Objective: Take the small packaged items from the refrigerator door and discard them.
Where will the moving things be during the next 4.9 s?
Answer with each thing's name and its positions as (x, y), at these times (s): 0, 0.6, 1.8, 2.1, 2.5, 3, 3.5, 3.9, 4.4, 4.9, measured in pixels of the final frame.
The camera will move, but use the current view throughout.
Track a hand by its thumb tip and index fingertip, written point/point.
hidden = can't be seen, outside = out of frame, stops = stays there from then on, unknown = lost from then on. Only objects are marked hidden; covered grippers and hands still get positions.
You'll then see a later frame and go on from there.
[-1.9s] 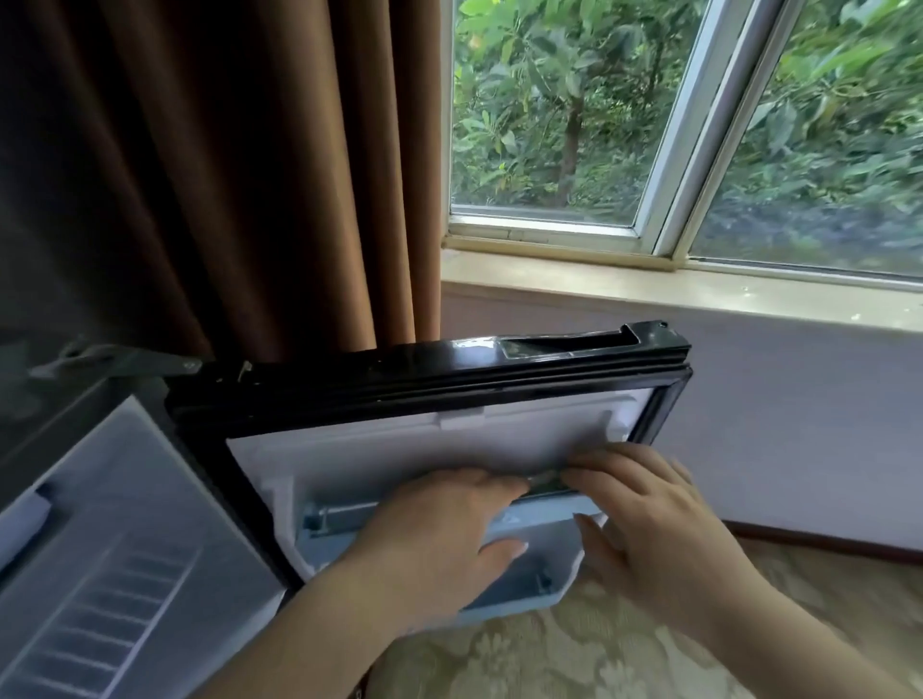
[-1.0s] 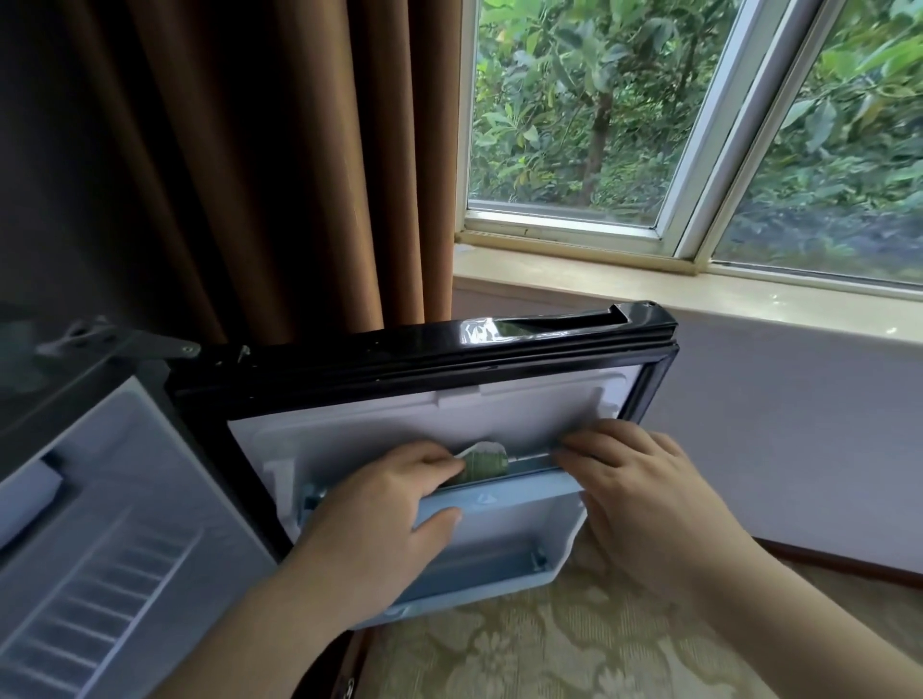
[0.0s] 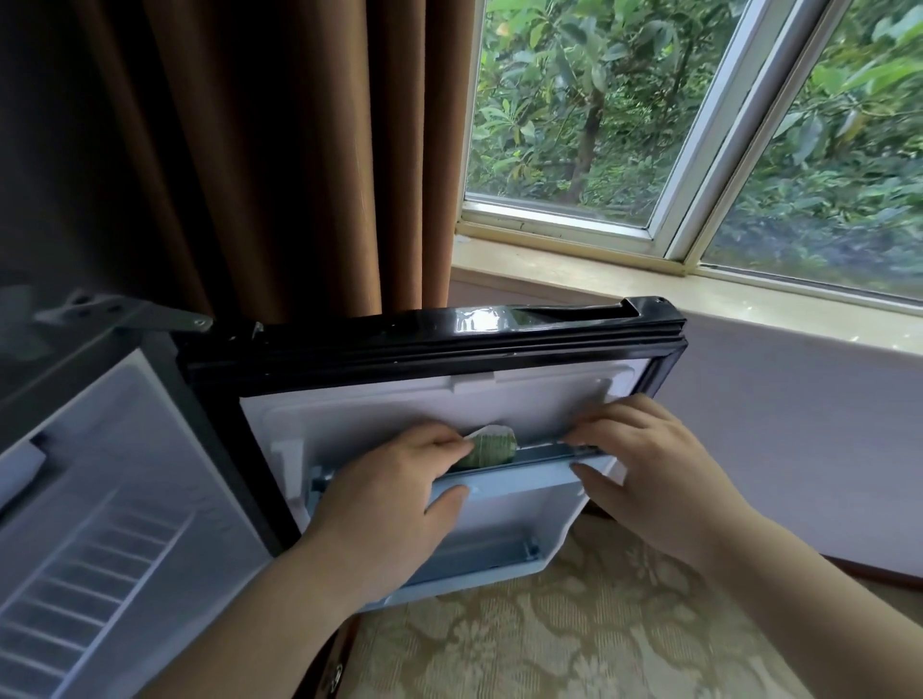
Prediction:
small green packet: (489, 447) (472, 448) (485, 463) (505, 499) (452, 565) (418, 563) (415, 561) (414, 595) outside hidden
small white packet: hidden hidden hidden hidden hidden hidden (487, 573) (494, 572) outside outside
left hand: (471, 480)/(476, 428) (462, 470)/(469, 415) (451, 496)/(466, 451) (452, 531)/(461, 479) (421, 598)/(427, 547) (400, 593)/(406, 548) (398, 592)/(407, 548) (381, 620)/(385, 571) outside unknown
right hand: (578, 474)/(566, 444) (597, 475)/(548, 460) (579, 512)/(584, 480) (546, 580)/(544, 543) (497, 621)/(483, 565) (489, 617)/(478, 585) (495, 602)/(479, 567) (503, 584)/(495, 549) outside unknown

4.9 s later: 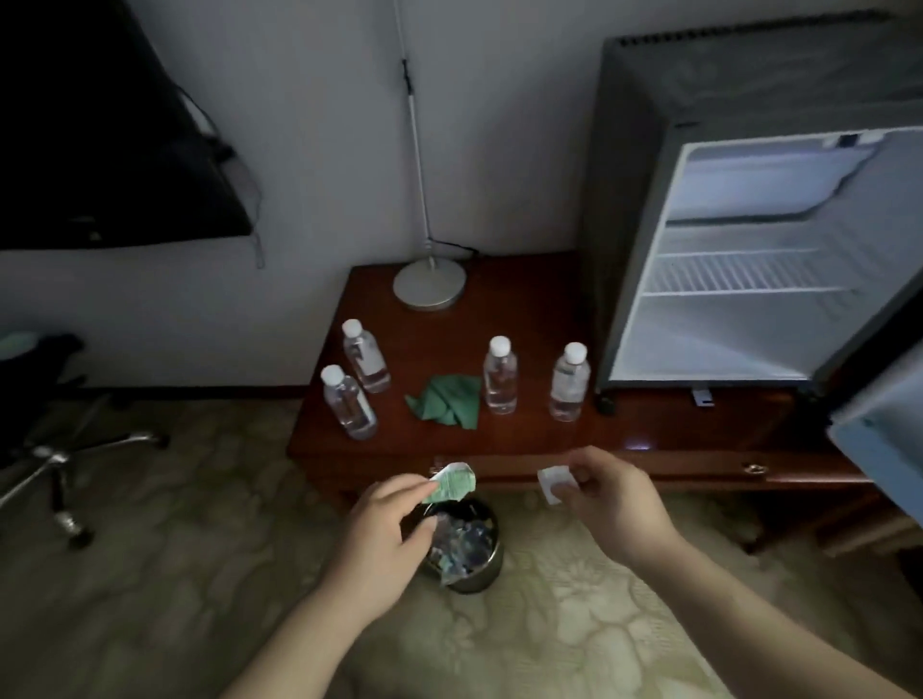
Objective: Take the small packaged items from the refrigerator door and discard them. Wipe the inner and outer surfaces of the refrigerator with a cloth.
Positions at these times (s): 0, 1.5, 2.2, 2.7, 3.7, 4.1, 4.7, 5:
small green packet: (451, 483) (433, 539) (428, 536) (428, 536) (428, 536) (428, 536) hidden hidden
green cleaning cloth: (447, 401) (447, 401) (447, 401) (447, 401) (447, 401) (447, 401) (447, 424) (507, 426)
left hand: (430, 523)/(437, 484) (430, 548)/(433, 529) (430, 536)/(435, 512) (420, 432)/(424, 392) (446, 443)/(443, 400) (411, 428)/(407, 392) (422, 415)/(431, 381) (510, 404)/(521, 390)
right hand: (559, 492)/(562, 481) (459, 555)/(458, 540) (459, 538)/(459, 522) (497, 443)/(493, 411) (519, 453)/(514, 420) (450, 436)/(451, 395) (458, 423)/(453, 420) (524, 396)/(519, 372)

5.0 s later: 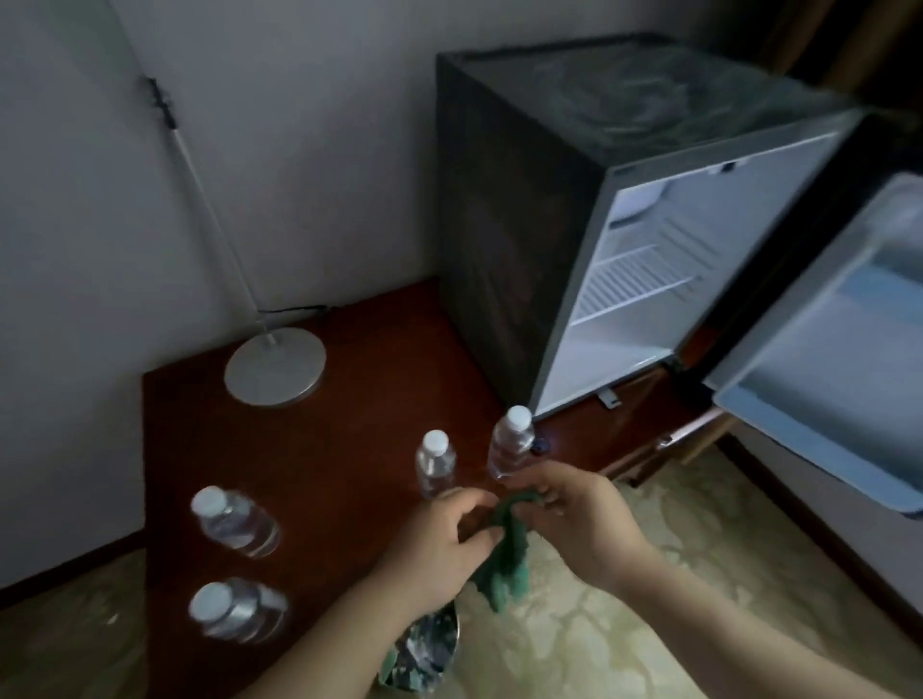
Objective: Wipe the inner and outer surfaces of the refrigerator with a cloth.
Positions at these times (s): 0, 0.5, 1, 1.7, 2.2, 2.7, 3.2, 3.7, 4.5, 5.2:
green cleaning cloth: (505, 555) (856, 451) outside outside outside (895, 319) (709, 276) (648, 297) (729, 239) (739, 250)
mini fridge door: (844, 339) (844, 339) (844, 339) (872, 359) (853, 400) (714, 354) (685, 312) (686, 288) stops
left hand: (502, 529)/(506, 505) (880, 395)/(905, 387) outside outside outside (893, 264)/(870, 254) (692, 197)/(704, 188) (688, 197)/(709, 175) (728, 184)/(752, 165) (790, 163)/(788, 140)
right hand: (519, 516)/(508, 494) outside outside outside outside outside (772, 211)/(787, 179) (670, 277)/(714, 227) (711, 259)/(747, 215) (725, 279)/(743, 224)

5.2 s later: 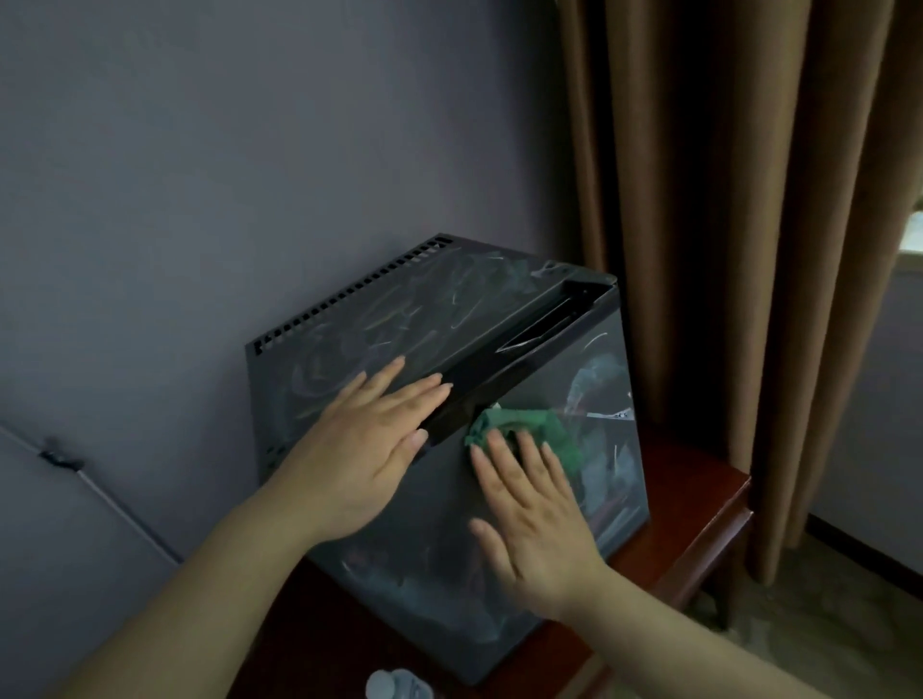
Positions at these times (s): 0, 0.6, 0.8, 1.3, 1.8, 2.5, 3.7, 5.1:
green cleaning cloth: (529, 440) (569, 420) (590, 412) (597, 397) (615, 434) (620, 375) (578, 370) (585, 321)
left hand: (421, 425)/(449, 376) (485, 386)/(498, 331) (521, 383)/(525, 318) (523, 391)/(523, 317) (519, 390)/(521, 318) (521, 390)/(522, 317) (461, 332)/(435, 289) (516, 307)/(461, 300)
right hand: (474, 513)/(480, 442) (557, 429)/(572, 367) (544, 476)/(546, 411) (569, 458)/(566, 398) (580, 483)/(593, 420) (577, 437)/(596, 368) (518, 310)/(495, 292) (561, 252)/(529, 259)

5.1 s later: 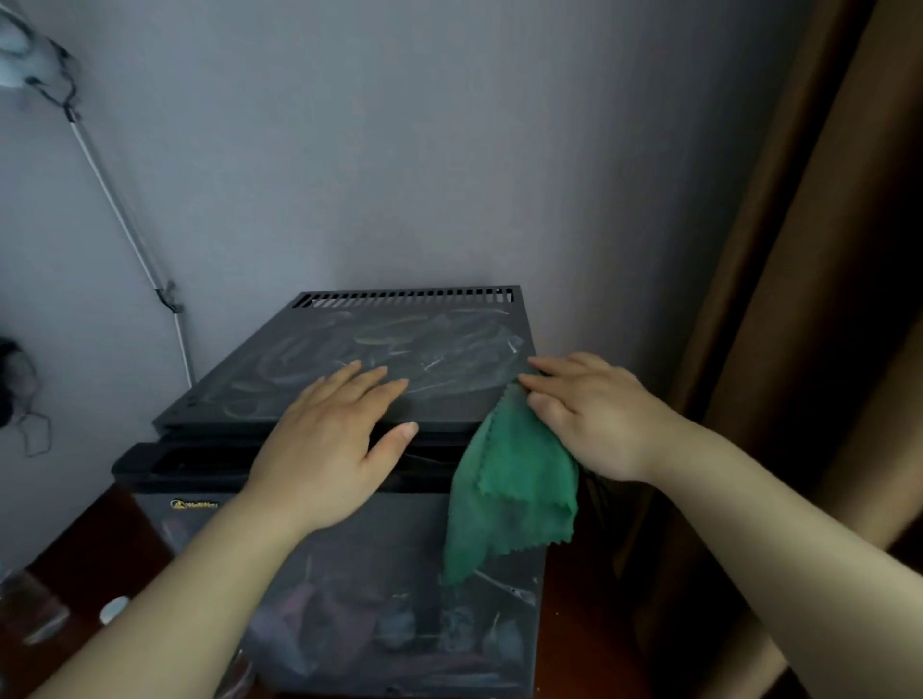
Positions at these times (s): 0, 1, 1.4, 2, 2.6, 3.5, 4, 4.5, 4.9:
green cleaning cloth: (515, 476) (498, 481) (478, 485) (294, 481) (252, 471) (229, 465) (230, 461) (294, 464) (313, 467)
left hand: (411, 421)/(406, 373) (385, 412)/(388, 372) (320, 409)/(314, 370) (173, 412)/(175, 356) (173, 413)/(180, 353) (168, 397)/(201, 363) (164, 400)/(185, 357) (200, 392)/(236, 363) (228, 404)/(271, 373)
right hand: (531, 389)/(514, 373) (441, 422)/(458, 370) (409, 422)/(426, 373) (227, 433)/(227, 400) (227, 416)/(224, 382) (198, 405)/(206, 371) (212, 403)/(214, 373) (297, 400)/(308, 371) (309, 405)/(326, 374)

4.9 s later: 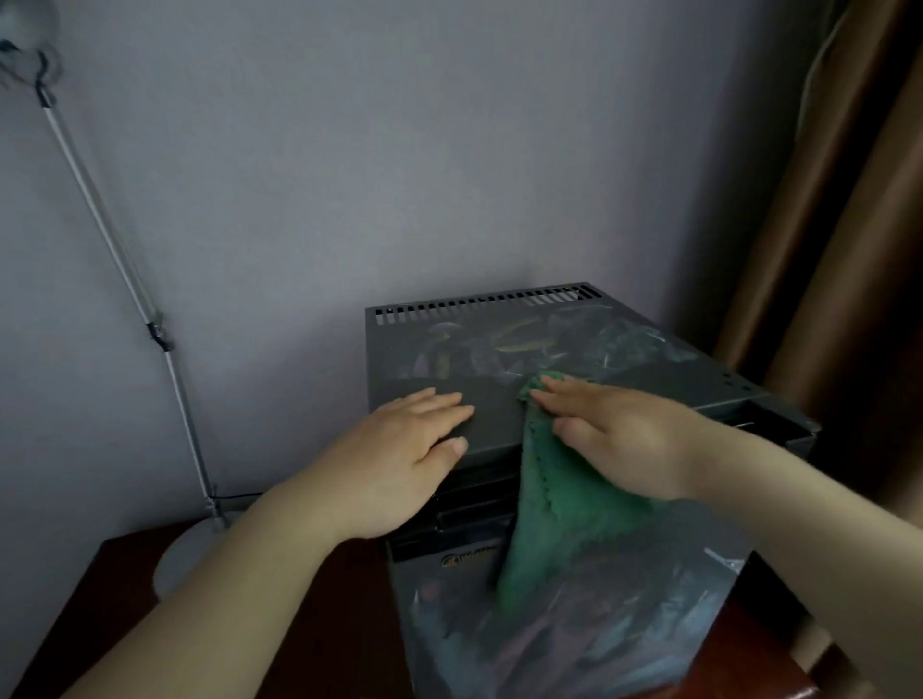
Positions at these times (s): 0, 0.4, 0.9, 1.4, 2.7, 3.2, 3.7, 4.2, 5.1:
green cleaning cloth: (568, 483) (577, 475) (585, 471) (603, 454) (707, 436) (713, 419) (702, 408) (686, 403) (671, 403)
left hand: (465, 432)/(479, 391) (464, 432)/(480, 393) (460, 430)/(478, 393) (463, 431)/(479, 393) (595, 401)/(566, 371) stops
right hand: (556, 417)/(530, 384) (548, 413)/(519, 386) (544, 395)/(514, 381) (576, 385)/(552, 366) (712, 372)/(664, 359) (693, 353)/(650, 341) (669, 352)/(629, 337) (648, 361)/(604, 331) (626, 366)/(581, 344)

